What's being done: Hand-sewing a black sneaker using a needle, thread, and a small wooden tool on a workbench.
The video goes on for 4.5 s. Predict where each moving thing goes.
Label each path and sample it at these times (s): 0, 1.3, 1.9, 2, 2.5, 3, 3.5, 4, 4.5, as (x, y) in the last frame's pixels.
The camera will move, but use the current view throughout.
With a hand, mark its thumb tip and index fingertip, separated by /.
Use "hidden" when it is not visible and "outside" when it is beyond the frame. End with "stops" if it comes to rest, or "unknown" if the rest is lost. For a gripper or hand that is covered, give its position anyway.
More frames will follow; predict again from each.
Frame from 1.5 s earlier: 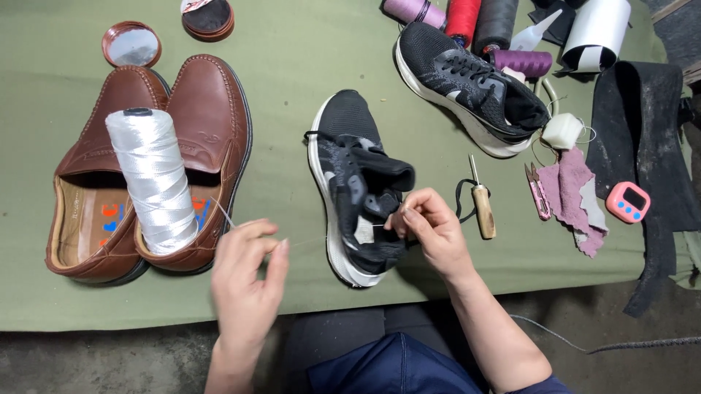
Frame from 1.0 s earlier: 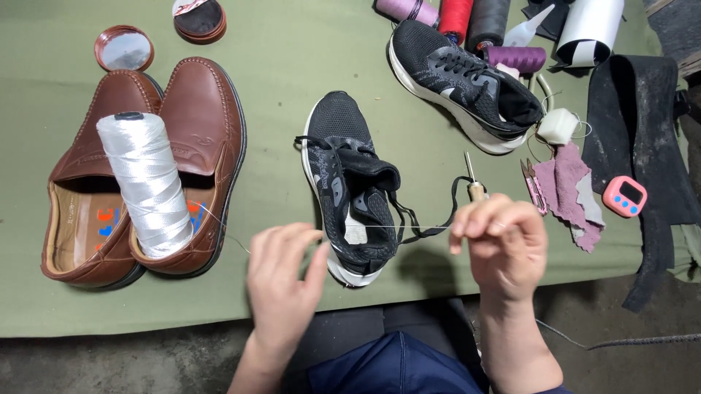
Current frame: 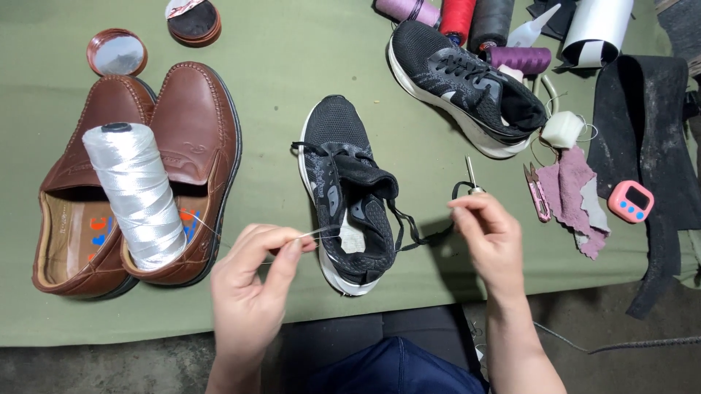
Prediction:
pink thread snips: (538, 194) (409, 231) (376, 202) (377, 202) (348, 218) (348, 199) (403, 190) hidden hidden
length of white thread: (321, 231) (402, 202) (293, 193) (293, 193) (293, 193) (293, 193) (355, 178) (379, 176) (393, 173)
left hand: (299, 241)/(310, 246) (397, 212)/(405, 209) (343, 240)/(309, 178) (337, 237)/(310, 184) (317, 243)/(298, 185) (323, 239)/(288, 198) (340, 234)/(335, 217) (353, 210)/(334, 211) (393, 193)/(369, 204)
right hand: (456, 210)/(450, 208) (387, 230)/(378, 220) (358, 208)/(354, 184) (360, 204)/(350, 191) (359, 226)/(346, 206) (356, 204)/(349, 198) (381, 199)/(364, 197) (441, 195)/(416, 177) (365, 232)/(375, 236)

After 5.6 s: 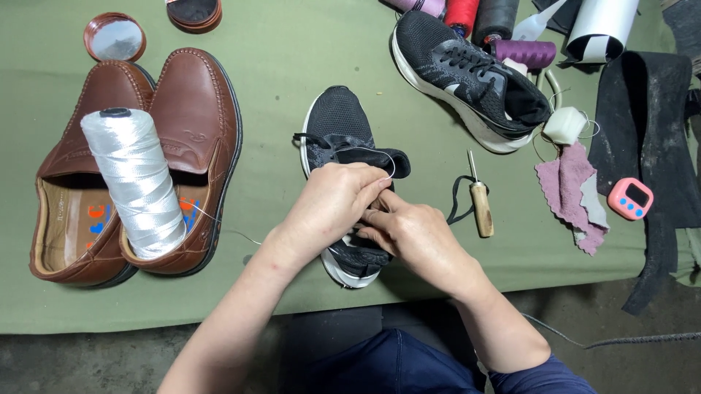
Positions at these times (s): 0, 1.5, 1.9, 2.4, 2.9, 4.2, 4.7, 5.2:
black sneaker with white sole: (342, 153) (342, 153) (342, 153) (342, 153) (342, 153) (336, 177) stops
pink thread snips: hidden (374, 224) (457, 188) (482, 180) (297, 231) hidden (342, 236) (386, 206)
length of white thread: (383, 154) (416, 153) (440, 163) (442, 138) stops
left hand: (384, 182)/(394, 186) (410, 150)/(425, 154) (435, 161)/(442, 164) (315, 248)/(315, 216) (294, 242)/(297, 240) (282, 234)/(290, 235) (277, 239)/(285, 240) (249, 239)/(256, 238)
right hand: (360, 236)/(360, 223) (375, 231)/(374, 212) (438, 191)/(429, 177) (464, 184)/(481, 153) (303, 241)/(301, 221) (335, 222)/(336, 227) (357, 238)/(353, 226) (349, 234)/(345, 227)

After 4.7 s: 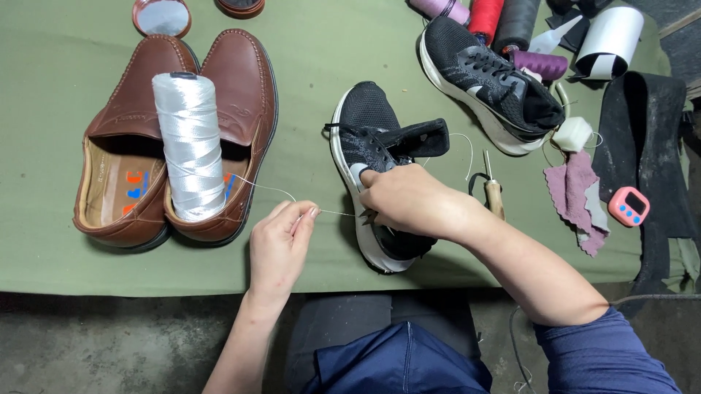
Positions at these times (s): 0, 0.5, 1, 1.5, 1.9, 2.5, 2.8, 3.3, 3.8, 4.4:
black sneaker with white sole: (372, 160) (372, 161) (402, 175) (401, 167) (399, 171) (379, 174) (378, 176) (377, 178) (392, 177) (425, 163)
pink thread snips: (369, 216) (415, 189) (464, 160) (545, 193) (553, 197) stops
white wax block: (572, 135) (572, 135) (572, 135) (572, 135) (572, 135) (572, 135) (572, 135) (610, 131) (631, 119) (631, 119)
length of white thread: (462, 136) (462, 136) (462, 136) (462, 136) (462, 136) (598, 114) (670, 83) (605, 108) stops
white thread end from spool: (287, 194) (275, 190) (309, 208) stops
black shoelace: (474, 184) (474, 184) (474, 184) (474, 184) (474, 184) (474, 184) (474, 184) (474, 184) (474, 184) (571, 125)
left hand: (311, 212)/(318, 214) (286, 209)/(291, 209) (344, 216)/(311, 179) (391, 213)/(360, 168) (369, 212)/(363, 177) (348, 218)/(347, 201) (345, 220)/(346, 210) (346, 220)/(340, 197) (370, 221)/(355, 197) (411, 195)/(393, 156)
right hand: (383, 219)/(380, 207) (376, 214)/(372, 207) (441, 154)/(453, 123) (536, 195)/(542, 178) (498, 194)/(502, 174) (696, 80)/(686, 86) outside (593, 135)/(619, 118) (583, 135)/(601, 114) (446, 210)/(448, 204)

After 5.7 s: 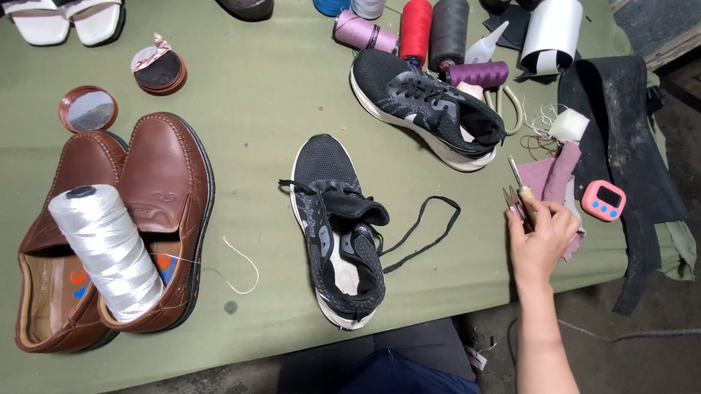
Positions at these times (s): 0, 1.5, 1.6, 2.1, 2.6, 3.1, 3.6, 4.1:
black sneaker with white sole: (335, 230) (329, 234) (334, 235) (358, 203) (371, 207) (369, 208) (364, 207) (372, 199)
black shoelace: (418, 228) (418, 228) (418, 228) (429, 241) (407, 195) (409, 211) (409, 235) (408, 225)
right hand: (511, 210)/(527, 197) (383, 237)/(372, 222) (383, 244)/(372, 224) (407, 288)/(389, 272) (401, 202)/(398, 192) (399, 214)/(405, 207) (406, 228)/(412, 221) (400, 221)/(393, 220)

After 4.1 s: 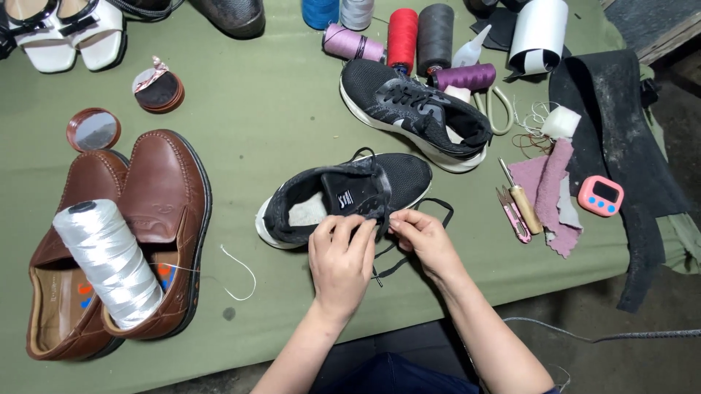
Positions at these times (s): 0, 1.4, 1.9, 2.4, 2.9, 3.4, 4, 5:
black sneaker with white sole: (344, 199) (314, 215) (308, 219) (321, 217) stops
black shoelace: (389, 224) (358, 220) (351, 227) (350, 224) (349, 221) (345, 227) (356, 200) (357, 222)
left hand: (370, 229)/(372, 219) (264, 206)/(263, 184) (294, 255)/(284, 235) (342, 256)/(328, 247) (335, 251)/(332, 253) (325, 267)/(329, 264) (331, 257)/(327, 254) (346, 232)/(346, 228)
right hand: (392, 222)/(386, 221) (368, 214)/(368, 219) (360, 231)/(356, 233) (366, 227)/(352, 222) (353, 231)/(357, 229) (346, 231)/(347, 229) (362, 207)/(358, 195) (359, 222)/(362, 226)

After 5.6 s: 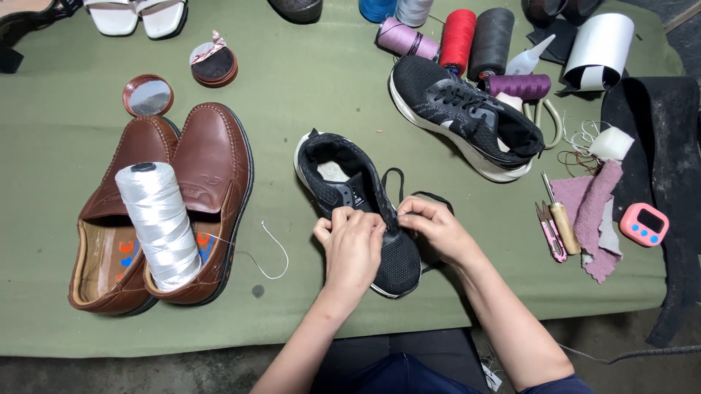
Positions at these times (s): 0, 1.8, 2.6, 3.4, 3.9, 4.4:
black sneaker with white sole: (359, 206) (360, 226) stops
black shoelace: (394, 217) (395, 228) (402, 219) (420, 232) (405, 248) (397, 233)
left hand: (382, 228)/(382, 232) (408, 306)/(406, 312) (354, 246)/(352, 251) (328, 309)/(348, 268) (96, 335)/(104, 279) (167, 276)/(144, 227)
right hand: (400, 217)/(399, 224) (403, 225)/(406, 227) (402, 216)/(407, 221) (555, 174)/(544, 206) (619, 152)/(604, 192) (506, 199)/(503, 193)

